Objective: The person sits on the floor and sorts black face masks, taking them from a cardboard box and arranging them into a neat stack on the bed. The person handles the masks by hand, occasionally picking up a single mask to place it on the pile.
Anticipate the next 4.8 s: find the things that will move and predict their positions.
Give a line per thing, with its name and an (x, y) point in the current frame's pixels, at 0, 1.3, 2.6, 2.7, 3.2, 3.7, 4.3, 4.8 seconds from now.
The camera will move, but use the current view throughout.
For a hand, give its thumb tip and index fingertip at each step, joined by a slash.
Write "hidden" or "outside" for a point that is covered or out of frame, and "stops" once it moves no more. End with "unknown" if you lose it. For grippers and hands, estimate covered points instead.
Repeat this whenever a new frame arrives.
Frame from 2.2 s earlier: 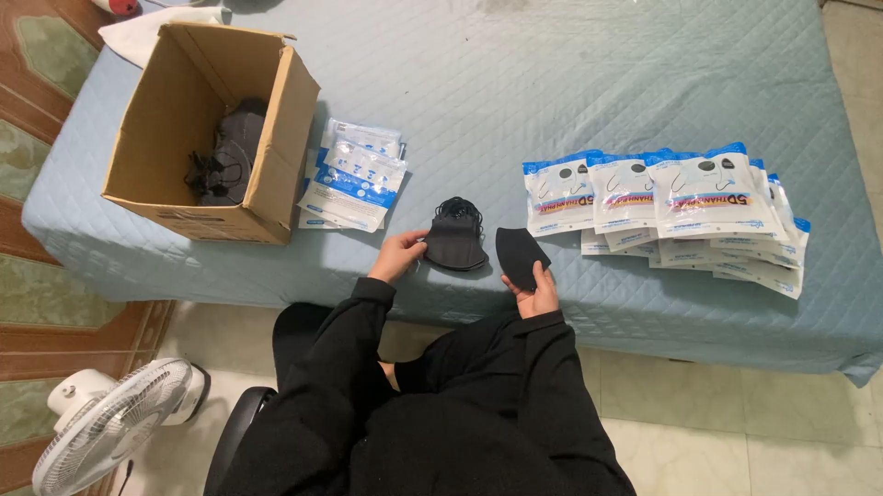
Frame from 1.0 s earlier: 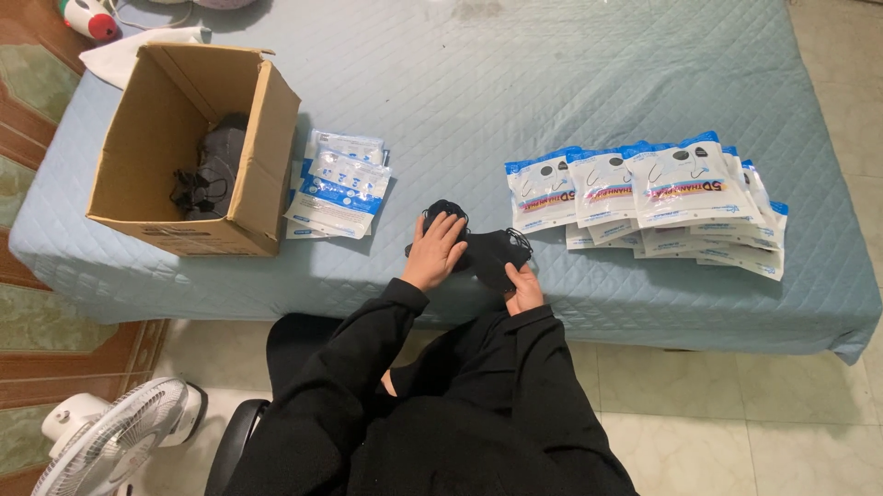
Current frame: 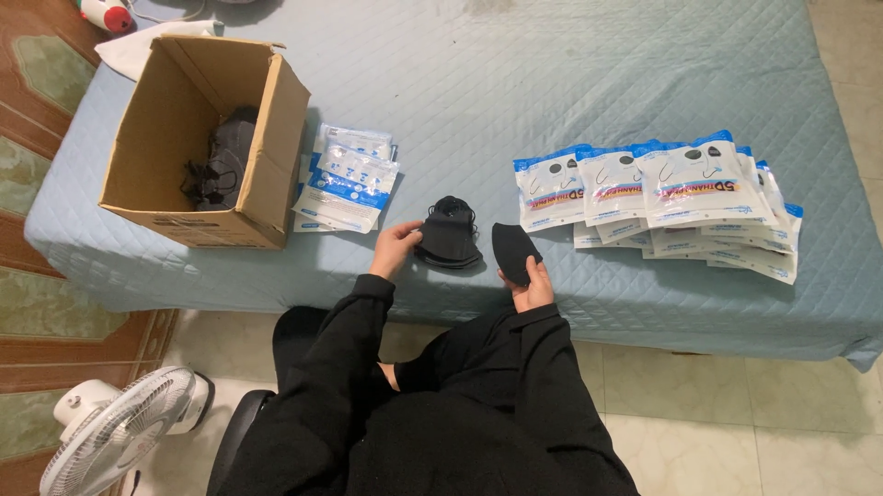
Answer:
stack of black face masks: (448, 237) (448, 237) (434, 239) (435, 242) (417, 256) (382, 290) (342, 266) (354, 283)
black face mask: (515, 254) (491, 261) (443, 242) (444, 244) hidden hidden hidden hidden
left hand: (422, 235)/(422, 222) (462, 253)/(463, 242) (430, 243)/(418, 234) (439, 251)/(421, 237) (429, 246)/(427, 242) (419, 304)/(407, 240) (382, 271)/(379, 247) (389, 266)/(387, 251)
right hand: (530, 254)/(525, 251) (512, 256)/(511, 253) (453, 239)/(473, 224) (453, 246)/(473, 228) (436, 265)/(452, 248) (412, 288)/(424, 273) (358, 222)/(358, 209) (349, 223)/(361, 224)

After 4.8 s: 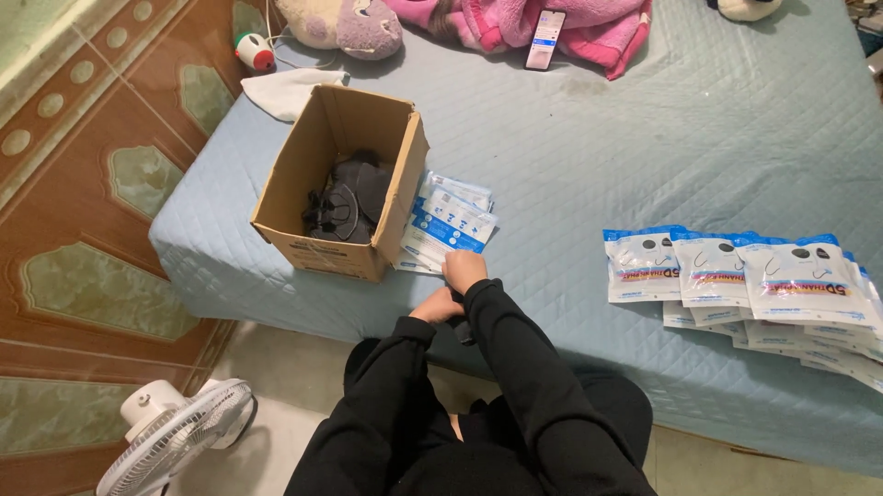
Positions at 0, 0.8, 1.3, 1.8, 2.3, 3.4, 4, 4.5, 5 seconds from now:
stack of black face masks: (462, 325) (479, 308) (507, 333) (506, 338) (508, 344) (519, 348) hidden hidden hidden
blue and white plastic mask pouch: (448, 233) (546, 267) (539, 285) (545, 292) (538, 300) (518, 299) (514, 302) (515, 295) (545, 285)
left hand: (481, 311)/(474, 296) (486, 312)/(476, 297) (515, 334)/(511, 310) (515, 335)/(504, 295) (515, 315)/(504, 308) (538, 342)/(527, 325) (526, 321)/(520, 312) (504, 303)/(511, 315) (525, 312)/(533, 305)
right hand: (442, 264)/(452, 266) (543, 294)/(548, 296) (530, 318)/(535, 316) (525, 319)/(532, 320) (521, 324)/(526, 325) (528, 326)/(530, 321) (521, 327)/(525, 320) (508, 346)/(512, 313) (574, 307)/(569, 292)

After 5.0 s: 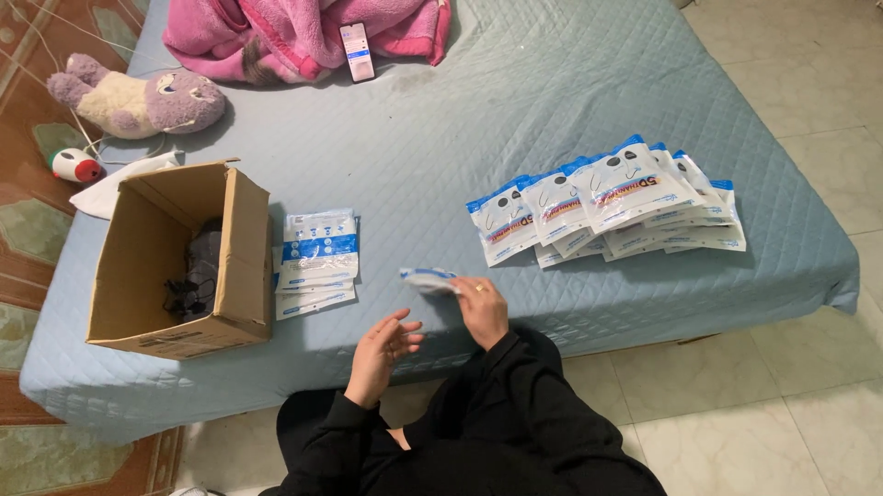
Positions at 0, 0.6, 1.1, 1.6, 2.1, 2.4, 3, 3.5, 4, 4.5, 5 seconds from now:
blue and white plastic mask pouch: (435, 281) (505, 213) (504, 204) (487, 213) stops
thick bunch of black face masks: hidden hidden hidden hidden hidden (167, 266) (167, 266) (167, 266) (218, 255) (198, 257) (84, 219)
left hand: (395, 322)/(407, 310) (434, 324)/(416, 296) (439, 325)/(419, 295) (440, 326)/(420, 295) (435, 330)/(417, 301) (420, 355)/(410, 330) (206, 290)/(227, 267) (219, 235)/(217, 233) (255, 242)/(232, 242) (247, 239)/(229, 235) (154, 191)/(155, 193)
right hand: (461, 292)/(451, 280) (503, 233)/(515, 227) (495, 224)/(511, 218) (502, 246)/(524, 241) (411, 270)/(410, 248) (364, 321)/(373, 282) (379, 326)/(386, 283) stops

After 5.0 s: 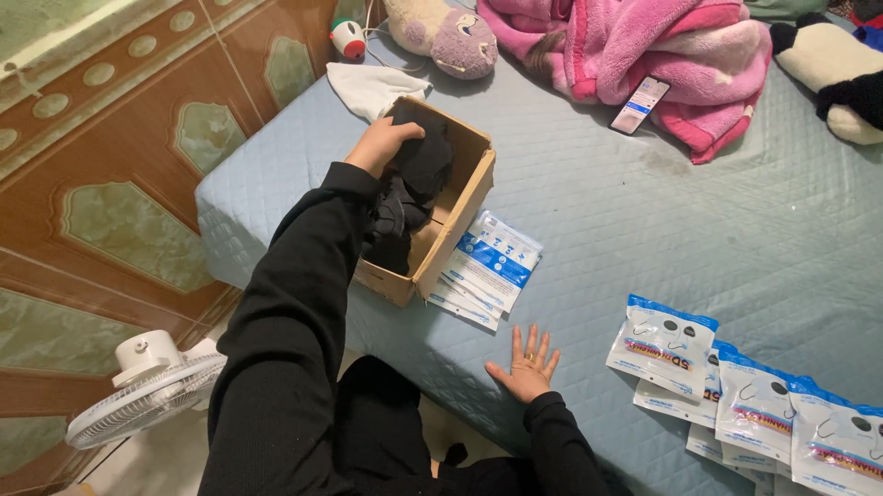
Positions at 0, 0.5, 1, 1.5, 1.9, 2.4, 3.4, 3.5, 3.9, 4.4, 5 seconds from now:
thick bunch of black face masks: (422, 154) (469, 302) (539, 430) (564, 434) (580, 432) (592, 448) (626, 446) (624, 447) (617, 449) (619, 450) (621, 441)
black face mask: hidden hidden hidden hidden hidden hidden hidden hidden hidden (583, 424) (541, 371)
left hand: (434, 132)/(423, 128) (453, 214)/(450, 215) (524, 379)/(517, 356) (528, 417)/(520, 401) (554, 420)/(548, 389) (571, 419)/(572, 392) (587, 414)/(568, 375) (582, 415)/(567, 380) (570, 417)/(565, 390) (560, 411)/(561, 392) (519, 361)/(525, 341)
right hand: (483, 364)/(515, 327) (484, 358)/(515, 323) (532, 398)/(515, 356) (536, 416)/(543, 403) (555, 420)/(573, 384) (600, 424)/(567, 416) (613, 418)/(571, 405) (614, 419)/(569, 406) (608, 420)/(565, 407) (608, 422)/(570, 405) (626, 424)/(592, 405)

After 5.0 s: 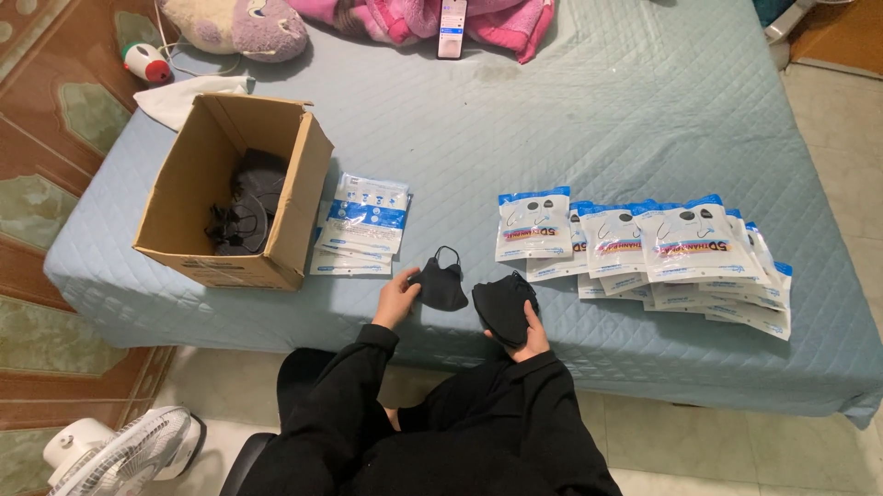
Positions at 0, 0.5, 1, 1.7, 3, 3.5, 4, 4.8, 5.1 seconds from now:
black face mask: hidden hidden hidden (496, 310) (479, 287) (445, 281) (442, 279) (451, 277) (451, 277)
left hand: (420, 288)/(420, 269) (420, 290)/(422, 271) (425, 292)/(427, 272) (429, 293)/(430, 274) (454, 283)/(455, 278) (427, 288)/(428, 279) (433, 289)/(422, 272) (465, 289)/(462, 268) (477, 305)/(474, 287)
right hand: (526, 298)/(501, 297) (521, 305)/(499, 301) (516, 309)/(500, 304) (514, 307)/(502, 304) (503, 310)/(496, 302) (515, 306)/(506, 304) (514, 307)/(505, 302) (503, 311)/(500, 298) (503, 313)/(503, 303)

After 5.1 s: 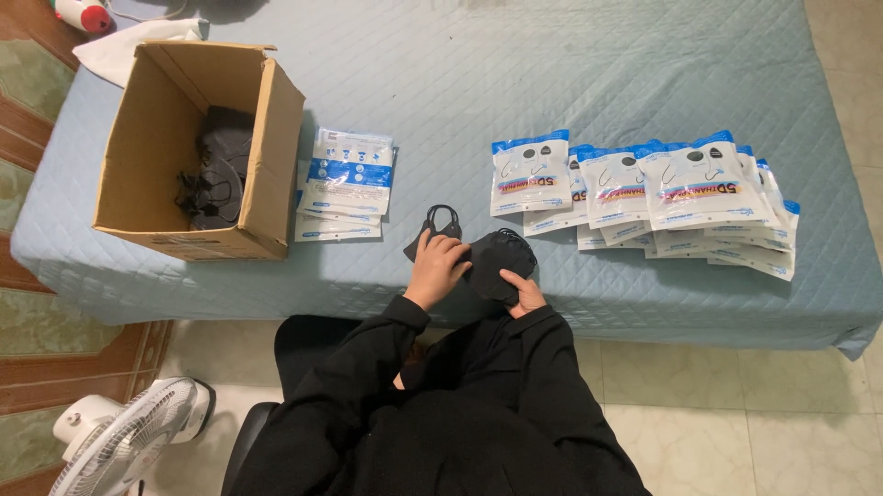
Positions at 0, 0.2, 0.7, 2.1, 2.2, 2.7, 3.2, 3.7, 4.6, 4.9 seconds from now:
black face mask: (495, 265) (492, 266) (464, 238) (439, 254) (439, 252) (446, 252) (446, 248) (446, 248) hidden hidden
black face mask: hidden hidden hidden hidden hidden (504, 260) (500, 259) (494, 261) (439, 249) (439, 249)
left hand: (472, 264)/(468, 245) (467, 263)/(460, 237) (438, 229)/(440, 221) (416, 246)/(420, 233) (416, 246)/(418, 233) (437, 248)/(438, 229) (455, 254)/(451, 228) (468, 258)/(464, 254) (413, 246)/(414, 234) (413, 249)/(414, 238)
right hand: (500, 269)/(499, 259) (498, 269)/(497, 260) (509, 259)/(499, 253) (514, 257)/(504, 252) (516, 257)/(505, 252) (517, 259)/(505, 253) (510, 260)/(501, 252) (506, 261)/(502, 254) (514, 255)/(505, 253) (513, 255)/(504, 253)

